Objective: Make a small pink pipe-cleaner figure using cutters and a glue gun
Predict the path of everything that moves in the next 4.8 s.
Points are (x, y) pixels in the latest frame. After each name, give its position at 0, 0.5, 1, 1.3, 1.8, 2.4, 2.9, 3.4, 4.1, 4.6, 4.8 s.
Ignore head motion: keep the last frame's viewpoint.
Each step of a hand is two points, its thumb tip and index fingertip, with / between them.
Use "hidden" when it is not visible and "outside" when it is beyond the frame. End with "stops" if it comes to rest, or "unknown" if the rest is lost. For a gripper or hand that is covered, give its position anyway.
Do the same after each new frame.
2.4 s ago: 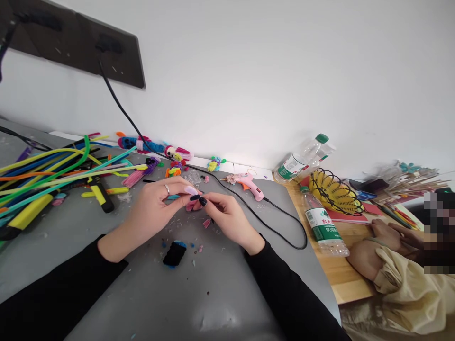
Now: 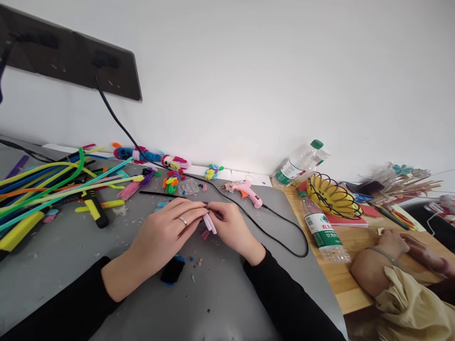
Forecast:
light pink folded pipe cleaner: (209, 222) (205, 217) (202, 214) (202, 211) (202, 209) (203, 223) (202, 236) (186, 205) (191, 221) (193, 214) (193, 215)
left hand: (197, 214)/(211, 212) (204, 227)/(212, 231) (206, 226)/(211, 228) (199, 222)/(215, 213) (193, 215)/(212, 212) (198, 225)/(208, 225) (198, 229)/(203, 235) (178, 193)/(173, 201) (187, 207)/(187, 213) (184, 216)/(189, 215) (182, 213)/(187, 218)
right hand: (207, 213)/(211, 225) (211, 221)/(215, 224) (210, 227)/(213, 226) (207, 216)/(211, 225) (206, 213)/(214, 225) (205, 218)/(209, 228) (199, 227)/(206, 237) (206, 235)/(201, 232) (209, 206)/(202, 201) (204, 215)/(195, 219) (205, 214)/(197, 217)

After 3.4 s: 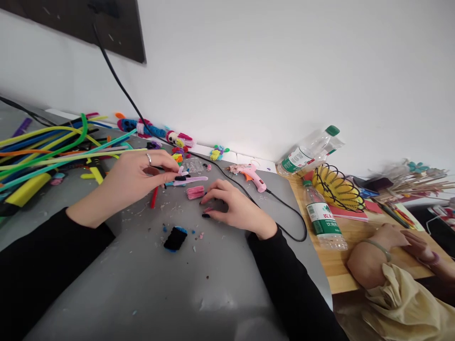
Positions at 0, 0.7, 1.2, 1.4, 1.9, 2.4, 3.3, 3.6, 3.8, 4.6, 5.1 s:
light pink folded pipe cleaner: (191, 180) (195, 195) (196, 190) (197, 191) (197, 189) (196, 194) (195, 195) (195, 196) (194, 196) (191, 195) (190, 195)
pink hot glue gun: (248, 172) (248, 172) (248, 172) (248, 172) (248, 172) (248, 172) (248, 172) (248, 172) (253, 165) (224, 179) (218, 181)
left hand: (182, 166)/(177, 175) (191, 181)/(191, 188) (187, 191)/(192, 191) (185, 188)/(190, 193) (183, 189)/(185, 193) (185, 190)/(190, 191) (183, 191)/(184, 195) stops
right hand: (208, 211)/(203, 208) (213, 183)/(206, 178) (207, 192)/(199, 195) (208, 192)/(200, 194) (205, 193)/(198, 193) (203, 195)/(196, 197) (251, 177)/(255, 179) (246, 180)/(255, 180) (252, 175)/(262, 173) (228, 189)/(234, 187) (221, 190)/(227, 188)

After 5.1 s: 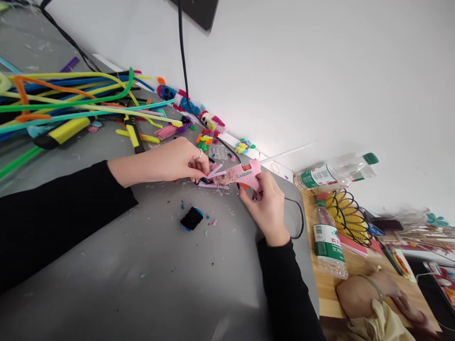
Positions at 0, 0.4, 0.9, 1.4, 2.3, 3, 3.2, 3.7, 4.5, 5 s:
right hand: (243, 185)/(250, 184) (242, 184)/(249, 183) (243, 184)/(248, 184) (243, 184)/(247, 187) (244, 185)/(247, 188) (247, 185)/(248, 190) (247, 185)/(248, 188) (249, 188)/(250, 189) (251, 189)/(254, 192) (252, 189)/(255, 192)

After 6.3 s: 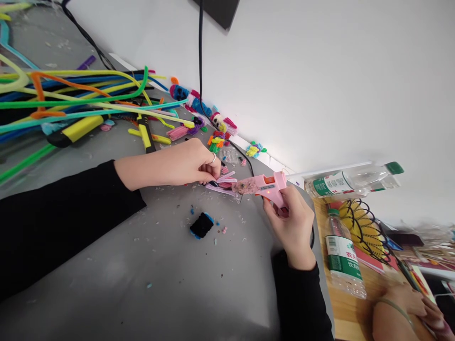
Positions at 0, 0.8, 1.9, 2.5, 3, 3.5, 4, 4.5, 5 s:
pink hot glue gun: (264, 186) (270, 188) (274, 190) (274, 191) (274, 192) (264, 189) stops
right hand: (270, 197)/(274, 202) (274, 199)/(278, 204) (277, 201)/(282, 207) (277, 202)/(282, 208) (278, 202)/(284, 209) (267, 200)/(273, 209) (268, 201)/(273, 210) stops

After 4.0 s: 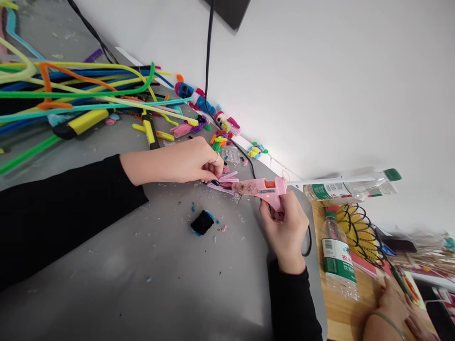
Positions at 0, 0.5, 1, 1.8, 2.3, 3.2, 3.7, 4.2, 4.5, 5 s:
pink hot glue gun: (264, 189) (264, 190) (264, 190) (267, 191) (267, 191) (293, 191) (359, 209) (289, 188) (286, 190) (289, 193)
right hand: (268, 202)/(272, 211) (269, 202)/(273, 211) (271, 202)/(272, 210) (274, 203)/(278, 215) (273, 204)/(278, 215) (281, 199)/(288, 205) (335, 204)/(334, 209) (281, 195)/(289, 205) (287, 191)/(293, 195) (239, 190)/(229, 190)

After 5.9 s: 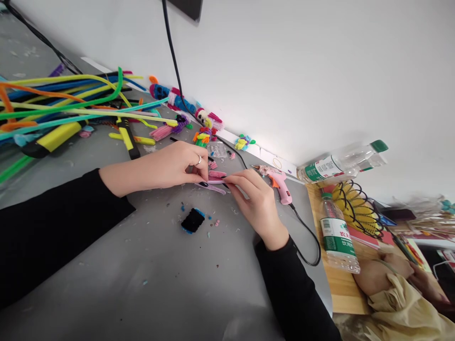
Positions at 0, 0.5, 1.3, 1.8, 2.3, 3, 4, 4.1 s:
left hand: (207, 175)/(203, 184) (205, 178)/(203, 184) (206, 177)/(201, 183) (206, 176)/(200, 183) (206, 178)/(202, 185) (206, 175)/(204, 180) (197, 171)/(197, 167) (199, 172)/(197, 168)

